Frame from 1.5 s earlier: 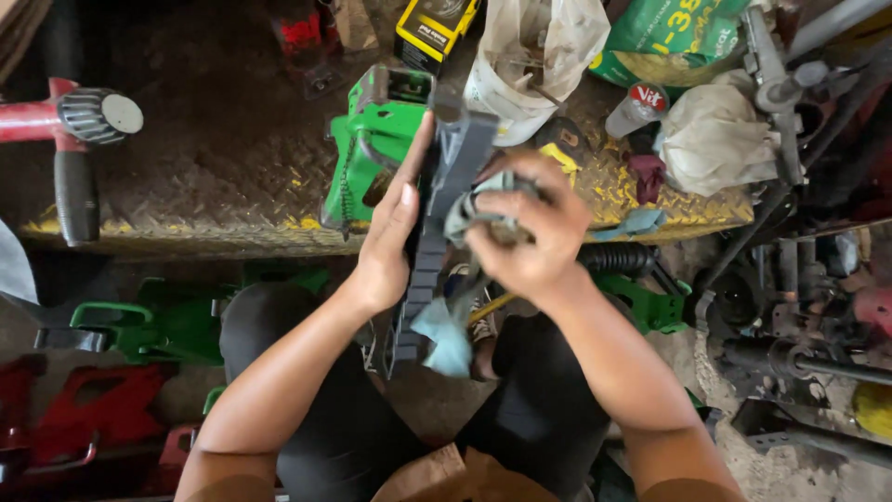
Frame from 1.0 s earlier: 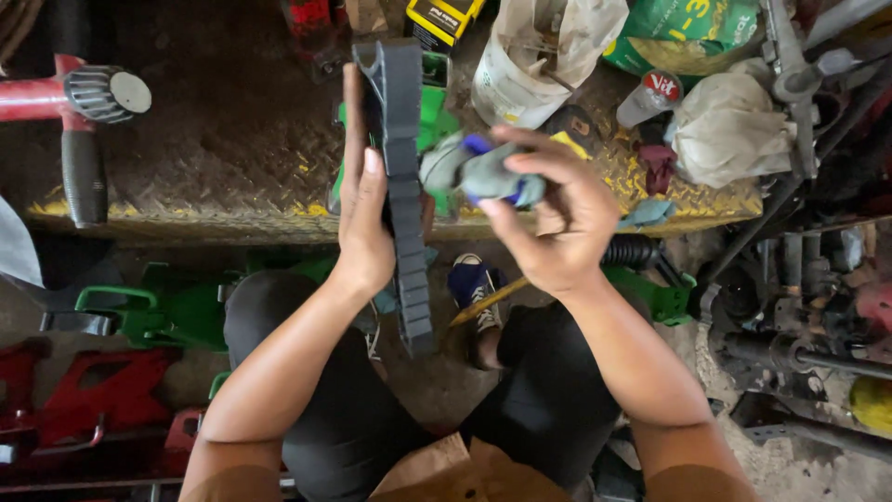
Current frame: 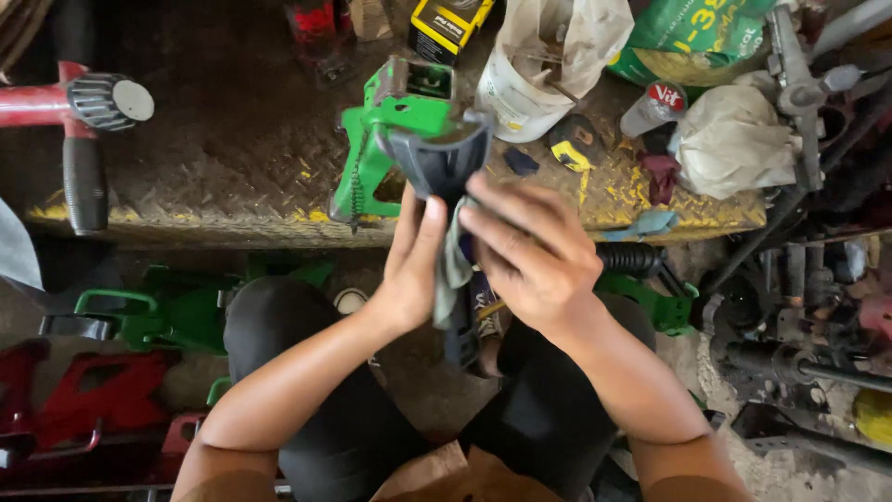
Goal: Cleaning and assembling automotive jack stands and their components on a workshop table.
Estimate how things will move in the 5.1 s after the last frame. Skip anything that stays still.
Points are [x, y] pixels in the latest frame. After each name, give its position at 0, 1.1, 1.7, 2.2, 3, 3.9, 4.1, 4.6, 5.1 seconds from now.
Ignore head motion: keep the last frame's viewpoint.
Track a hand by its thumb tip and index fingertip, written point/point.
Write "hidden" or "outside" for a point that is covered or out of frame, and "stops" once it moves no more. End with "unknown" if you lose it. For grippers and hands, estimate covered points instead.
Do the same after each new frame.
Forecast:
dark gray jack stand ratchet bar: [449, 230] [443, 236] [434, 226] [388, 200] [301, 178] [277, 185] [303, 187] [381, 195] [446, 274]
gray and blue cleaning rag: [457, 258] [446, 197] [483, 203] [416, 276] [417, 289] [465, 279] [452, 294] [376, 403] [455, 240]
left hand: [432, 203]/[439, 164] [421, 205]/[427, 162] [409, 193]/[458, 176] [323, 149]/[406, 150] [189, 149]/[282, 122] [203, 183]/[196, 121] [230, 156]/[226, 108] [348, 157]/[360, 100] [438, 198]/[467, 153]
right hand: [468, 237]/[458, 213] [450, 253]/[443, 201] [471, 218]/[480, 194] [417, 302]/[420, 271] [417, 332]/[415, 284] [434, 313]/[451, 260] [438, 342]/[443, 274] [408, 397]/[384, 397] [463, 255]/[443, 245]

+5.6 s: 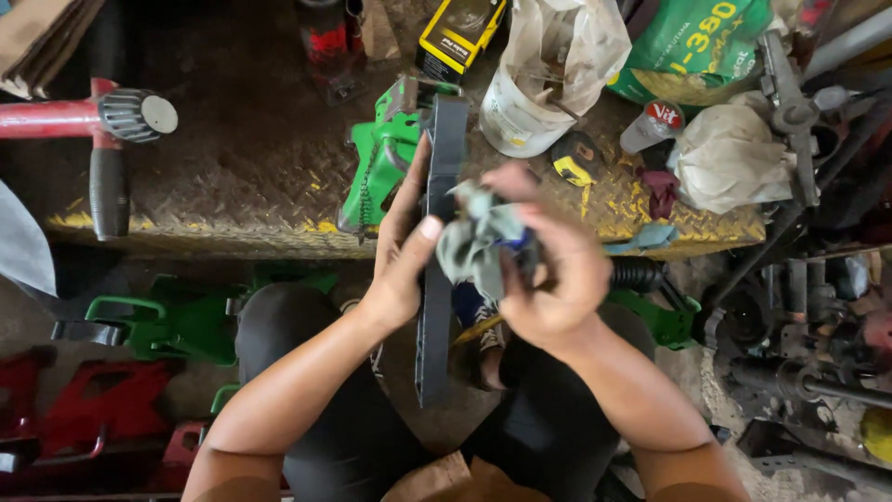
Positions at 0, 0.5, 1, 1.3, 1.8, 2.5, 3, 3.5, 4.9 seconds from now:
dark gray jack stand ratchet bar: [438, 251] [443, 258] [443, 260] [443, 256] [439, 260] [432, 240] [450, 240] [476, 259] [451, 257]
gray and blue cleaning rag: [484, 240] [452, 216] [459, 220] [461, 220] [458, 219] [433, 279] [512, 234] [530, 222] [527, 218]
left hand: [439, 223]/[423, 137] [438, 213]/[424, 149] [443, 220]/[425, 152] [448, 225]/[419, 147] [407, 211]/[430, 149] [417, 204]/[432, 142] [487, 279]/[423, 147] [485, 296]/[481, 194] [466, 292]/[470, 188]
right hand: [484, 244]/[501, 206] [477, 246]/[469, 205] [471, 263]/[467, 230] [483, 245]/[480, 205] [459, 255]/[447, 224] [462, 291]/[441, 276] [519, 240]/[530, 222] [547, 235]/[530, 197] [541, 239]/[534, 200]

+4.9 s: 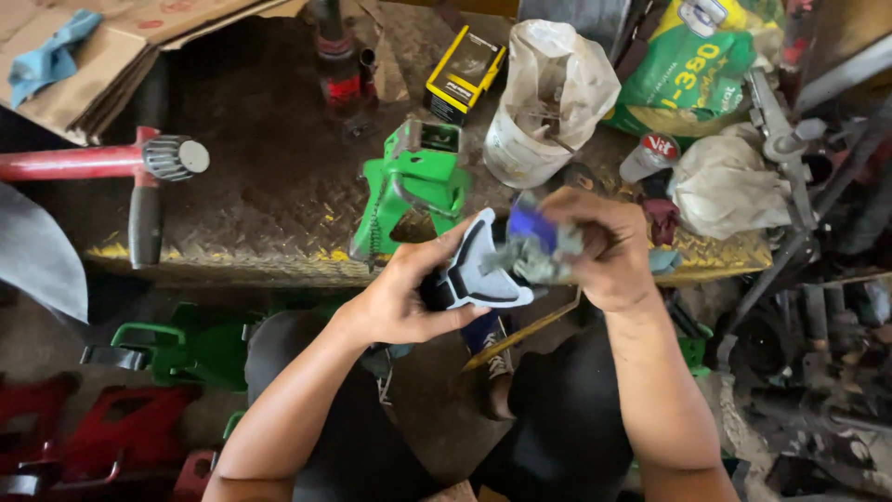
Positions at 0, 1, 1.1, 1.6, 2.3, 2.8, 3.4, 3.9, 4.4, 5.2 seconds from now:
dark gray jack stand ratchet bar: [463, 276] [397, 251] [338, 212] [310, 202] [294, 215] stops
green jack stand base: [414, 188] [414, 188] [414, 188] [414, 188] [414, 188] [427, 184] [417, 209] [480, 260] [538, 314] [524, 317]
gray and blue cleaning rag: [535, 241] [524, 195] [530, 182] [458, 213] [511, 161] [469, 169] [458, 178] [495, 213] [512, 390] [577, 311]
left hand: [478, 311]/[480, 214] [414, 286]/[405, 165] [377, 222]/[354, 161] [325, 165]/[269, 136] [319, 153]/[264, 130] [443, 186]/[429, 140] [351, 146]/[417, 155] [430, 165]/[500, 170] [480, 207]/[545, 232] [466, 212]/[532, 235]
right hand: [549, 261]/[542, 224] [494, 206]/[504, 189] [504, 186]/[513, 173] [441, 228]/[444, 195] [491, 160]/[515, 141] [460, 178]/[466, 147] [469, 196]/[465, 151] [514, 239]/[489, 197] [534, 420]/[509, 389] [578, 365]/[563, 342]

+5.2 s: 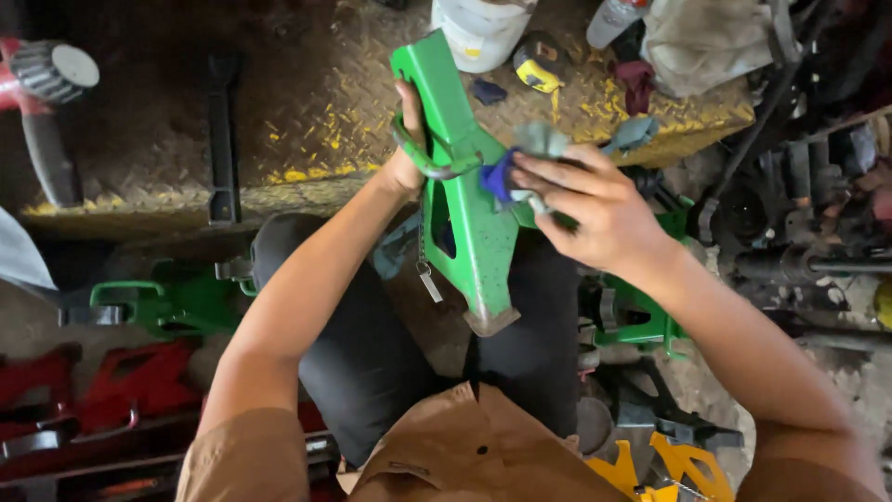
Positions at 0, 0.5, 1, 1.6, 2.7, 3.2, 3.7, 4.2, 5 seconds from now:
green jack stand base: [463, 179] [461, 193] [389, 179] [373, 112] [427, 170] [421, 168] [418, 150] [385, 123] [361, 102]
gray and blue cleaning rag: [523, 167] [540, 196] [377, 156] [378, 122] [421, 28] [441, 173] [444, 183] [468, 109] [363, 49]
left hand: [393, 89]/[477, 113] [383, 116]/[474, 126] [290, 150]/[367, 82] [354, 112]/[332, 108] [430, 205]/[422, 178] [422, 206]/[423, 172] [422, 173]/[418, 141] [438, 151]/[372, 82] [370, 72]/[342, 63]
right hand: [532, 226]/[512, 203] [542, 236]/[534, 197] [405, 194]/[353, 159] [414, 156]/[360, 115] [443, 43]/[427, 16] [463, 194]/[448, 182] [473, 200]/[462, 179] [484, 135]/[478, 127] [366, 86]/[365, 66]

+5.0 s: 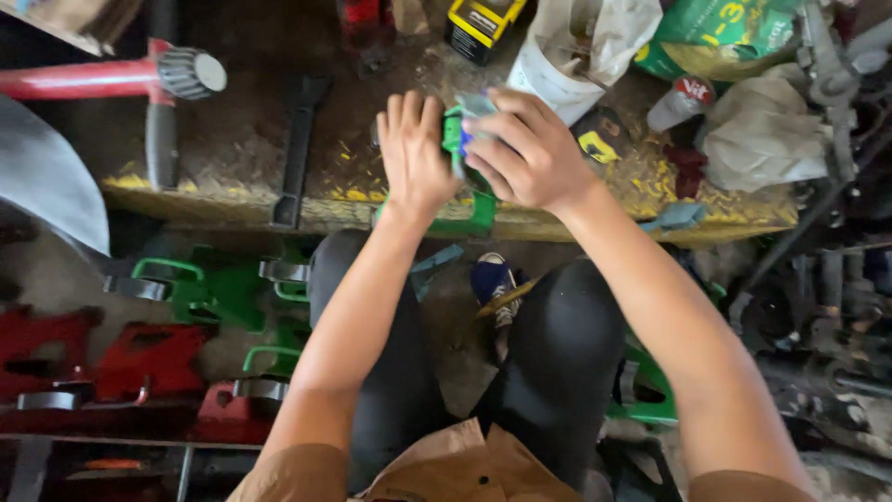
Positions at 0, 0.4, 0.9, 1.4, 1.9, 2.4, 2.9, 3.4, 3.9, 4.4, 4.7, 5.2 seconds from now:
green jack stand base: [449, 160] [462, 142] [464, 123] [460, 130] [464, 133] [459, 118] [452, 115] [462, 110] [464, 115] [467, 115] [464, 117] [456, 113]
gray and blue cleaning rag: [474, 123] [520, 82] [503, 125] [496, 134] [473, 129] [498, 98] [459, 114] [445, 148] [434, 215] [520, 179] [506, 209] [478, 134]
left hand: [461, 133]/[439, 121] [498, 118]/[449, 99] [482, 78]/[432, 76] [462, 123]/[424, 47] [478, 149]/[439, 69] [466, 106]/[431, 48] [455, 79]/[443, 59] [464, 88]/[443, 55] [458, 83]/[449, 58] [463, 78]/[454, 58] [462, 86]/[456, 71] [452, 72]/[448, 55]
right hand: [466, 154]/[472, 138] [505, 113]/[529, 57] [484, 148]/[499, 119] [484, 145]/[489, 119] [476, 148]/[468, 120] [502, 138]/[488, 113] [469, 131]/[458, 106] [459, 175]/[434, 158] [462, 232]/[438, 221] [525, 206]/[521, 189] [531, 228]/[512, 221] [495, 161]/[473, 131]

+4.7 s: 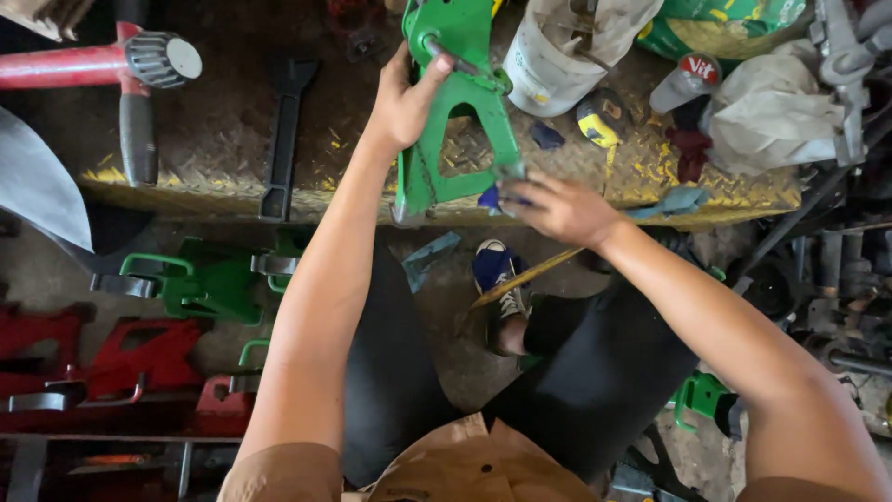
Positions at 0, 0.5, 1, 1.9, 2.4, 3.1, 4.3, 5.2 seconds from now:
green jack stand base: [453, 95] [445, 91] [450, 89] [446, 93] [444, 89] [447, 93] [450, 87] [434, 80]
gray and blue cleaning rag: [502, 192] [468, 113] [476, 55] [481, 42] [448, 75] [464, 89] [528, 84] [425, 131]
left hand: [449, 61]/[443, 45] [438, 47]/[435, 28] [441, 56]/[430, 31] [446, 82]/[432, 43] [442, 69]/[432, 44] [437, 65]/[430, 45] [445, 63]/[438, 45] [431, 46]/[424, 32]
right hand: [528, 211]/[508, 205] [487, 142]/[462, 111] [505, 77]/[505, 38] [499, 42]/[504, 9] [453, 62]/[450, 52] [470, 100]/[459, 55] [537, 90]/[527, 66] [443, 132]/[446, 111]

